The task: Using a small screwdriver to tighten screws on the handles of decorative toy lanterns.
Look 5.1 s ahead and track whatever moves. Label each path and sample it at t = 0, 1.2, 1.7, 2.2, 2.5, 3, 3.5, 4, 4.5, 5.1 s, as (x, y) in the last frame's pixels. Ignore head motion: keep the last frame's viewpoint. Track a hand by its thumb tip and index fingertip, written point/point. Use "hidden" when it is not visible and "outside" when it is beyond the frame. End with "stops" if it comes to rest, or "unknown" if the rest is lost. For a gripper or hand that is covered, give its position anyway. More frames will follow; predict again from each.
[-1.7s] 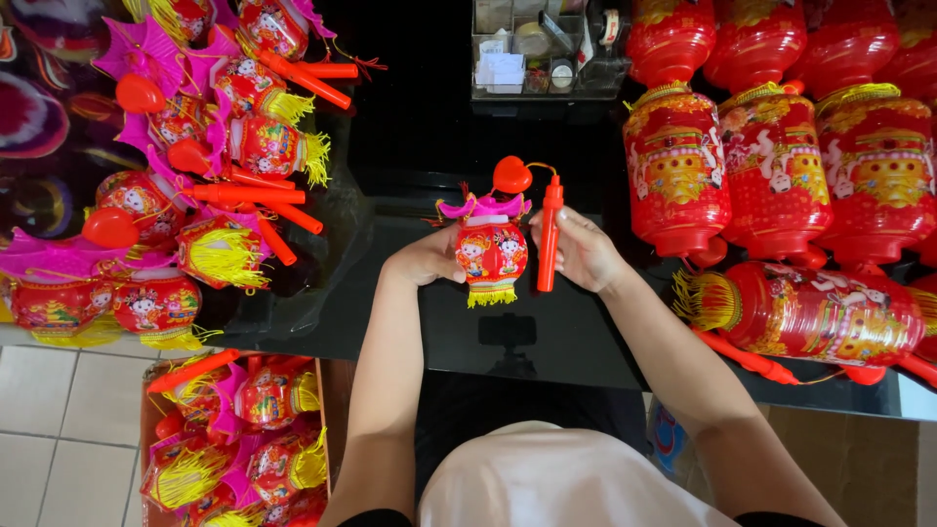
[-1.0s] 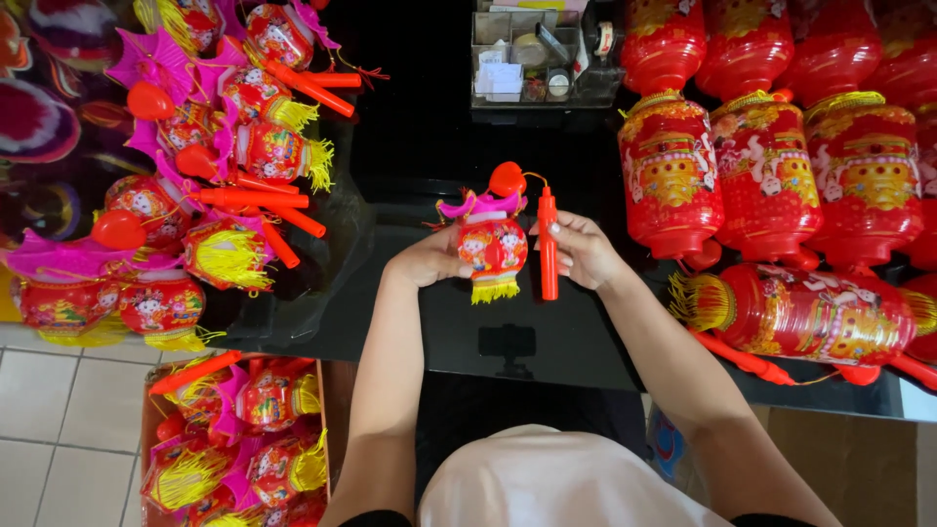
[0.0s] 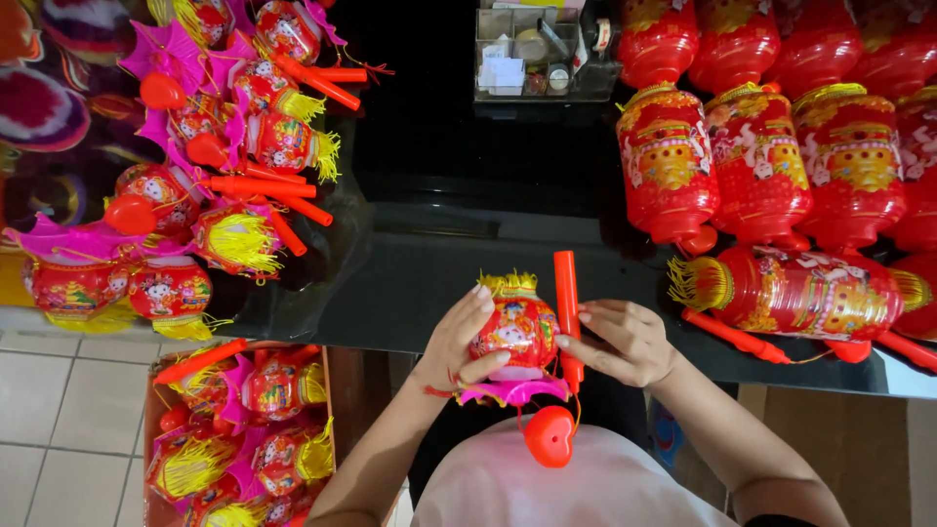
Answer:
small red toy lantern with pink top and yellow tassel: (514, 337) (407, 177) stops
red plastic handle tube: (567, 305) (555, 237) (551, 226) (533, 213) (542, 206) (544, 208) (547, 208) (548, 211) (548, 210) (538, 239)
left hand: (506, 345)/(508, 336) (546, 200)/(538, 214) (525, 193)/(529, 184) (502, 193)/(500, 185) (504, 186)/(495, 187) (506, 188)/(499, 174) (508, 188)/(507, 176) stops
right hand: (571, 328)/(558, 344) (547, 216)/(530, 220) (551, 216)/(532, 227) (548, 225)/(546, 245) (547, 218)/(550, 206) (553, 217)/(556, 209) (555, 216)/(551, 219) (559, 211)/(552, 220) (558, 213)/(554, 216) (548, 219)/(545, 221)

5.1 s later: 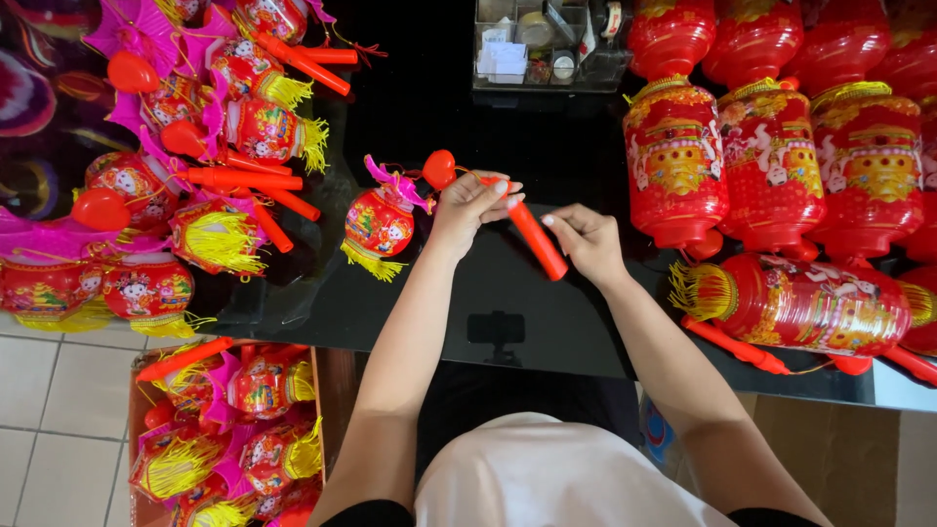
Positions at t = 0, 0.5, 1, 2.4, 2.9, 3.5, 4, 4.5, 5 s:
red plastic handle tube: (537, 242) (493, 310) (536, 231) (523, 162) (504, 196) (512, 165) (554, 183) (529, 214) (530, 218)
blue and white battery: hidden hidden hidden (498, 196) hidden hidden (527, 161) stops
blue and white battery: hidden hidden hidden (490, 209) hidden hidden (524, 178) stops
left hand: (508, 183)/(509, 177) (499, 171)/(497, 165) (457, 159)/(473, 154) (481, 165)/(493, 165) (485, 166)/(502, 168) (460, 154)/(469, 155) (474, 162)/(485, 154) (500, 171)/(505, 170) (500, 176)/(502, 161)
right hand: (548, 219)/(545, 222) (480, 311)/(504, 263) (532, 245)/(544, 229) (514, 176)/(513, 151) (494, 212)/(503, 190) (517, 183)/(516, 148) (540, 183)/(548, 164) (532, 224)/(531, 223) (532, 226)/(535, 221)

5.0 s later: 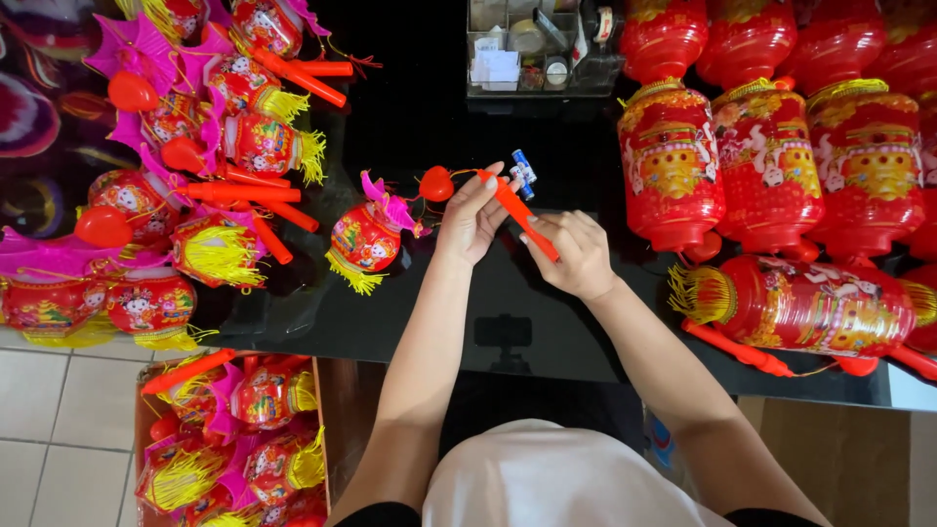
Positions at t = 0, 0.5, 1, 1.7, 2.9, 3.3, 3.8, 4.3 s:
right hand: (529, 231)/(532, 226) (531, 226)/(541, 218) (533, 224)/(537, 216) (525, 236)/(543, 215) (525, 233)/(533, 205) (523, 229)/(525, 210) (521, 231)/(526, 211) (529, 221)/(526, 232)

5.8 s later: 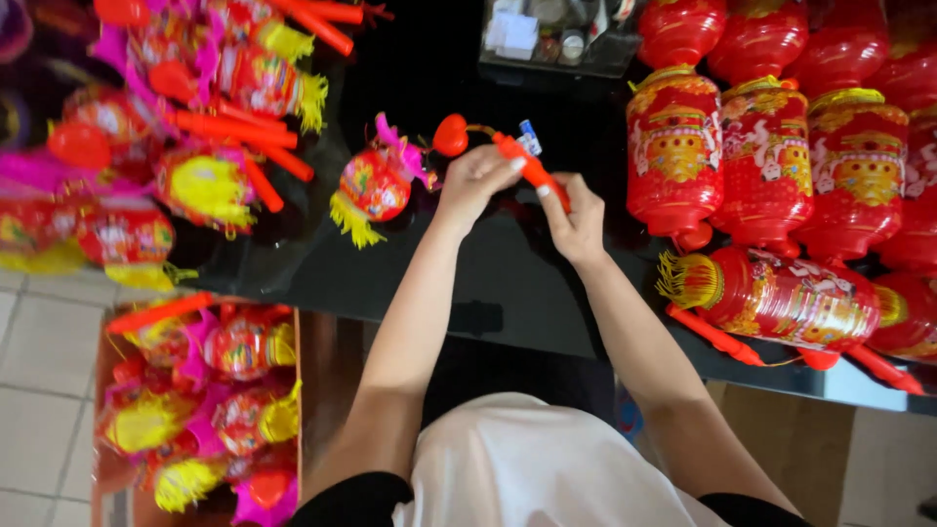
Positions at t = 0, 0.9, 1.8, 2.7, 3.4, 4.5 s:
small red toy lantern with pink top and yellow tassel: (375, 183) (354, 266) (194, 401) (202, 417) stops
red plastic handle tube: (545, 183) (480, 215) (228, 351) hidden hidden (263, 323)
small red toy lantern with pink top and yellow tassel: (261, 81) hidden hidden (248, 104) hidden (588, 292)
left hand: (525, 162)/(517, 145) (371, 260)/(342, 231) (209, 409)/(132, 459) (252, 97)/(200, 74) unknown
right hand: (545, 188)/(548, 180) (455, 245)/(457, 212) (234, 379)/(216, 348) (452, 203)/(440, 197) (456, 204)/(442, 177) (574, 318)/(607, 224)

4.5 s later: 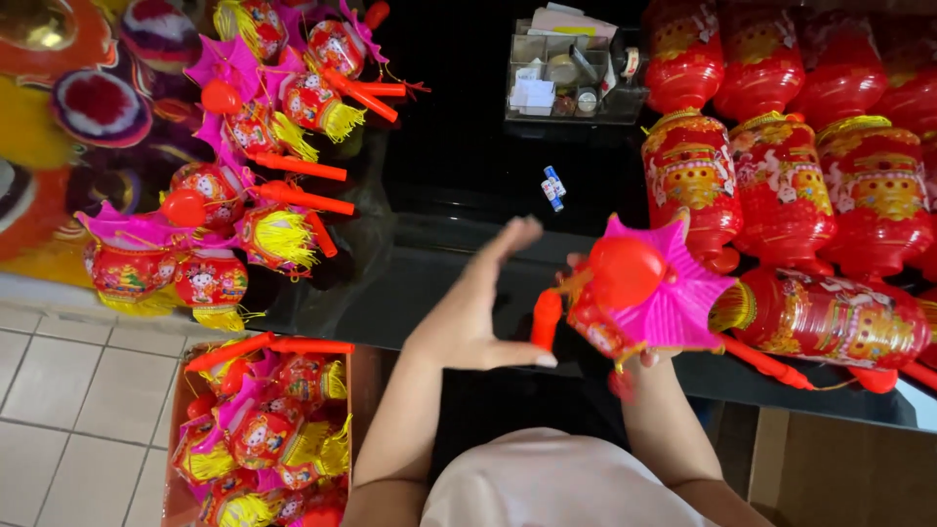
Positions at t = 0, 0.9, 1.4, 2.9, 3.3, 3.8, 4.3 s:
small red toy lantern with pink top and yellow tassel: (622, 305) (569, 231) (563, 236) (529, 283) (538, 323) (468, 247) (451, 253)
red plastic handle tube: (545, 325) (495, 236) (491, 231) (599, 285) (615, 239) (582, 231) (571, 225)
left hand: (548, 365)/(521, 221) (493, 199)/(502, 209) (497, 208)/(497, 203) (471, 320)/(478, 274) (509, 331)/(523, 246) (492, 228)/(468, 227) (513, 236)/(503, 233)
right hand: (610, 320)/(633, 232) (620, 210)/(563, 201) (606, 214)/(554, 208) (597, 297)/(592, 267) (615, 258)/(597, 231) (586, 228)/(571, 221) (576, 230)/(564, 219)

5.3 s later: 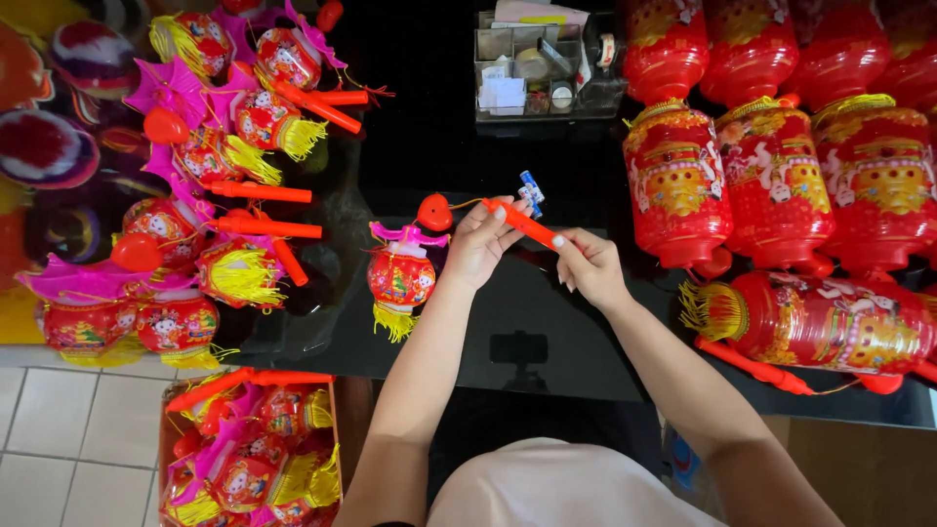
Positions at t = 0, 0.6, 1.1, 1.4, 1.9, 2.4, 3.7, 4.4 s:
red plastic handle tube: (539, 233) (542, 228) (539, 232) (544, 230) (543, 230) (539, 234) (544, 241) (494, 249)
left hand: (504, 210)/(512, 196) (502, 207)/(509, 194) (502, 205)/(509, 194) (499, 205)/(506, 193) (498, 205)/(506, 194) (500, 207)/(507, 195) (523, 217)/(507, 212) (501, 206)/(492, 204)
right hand: (560, 240)/(547, 234) (566, 234)/(552, 224) (563, 235)/(553, 223) (559, 240)/(564, 218) (554, 242)/(563, 218) (554, 241)/(549, 229) (540, 247)/(537, 228) (527, 221)/(539, 213)

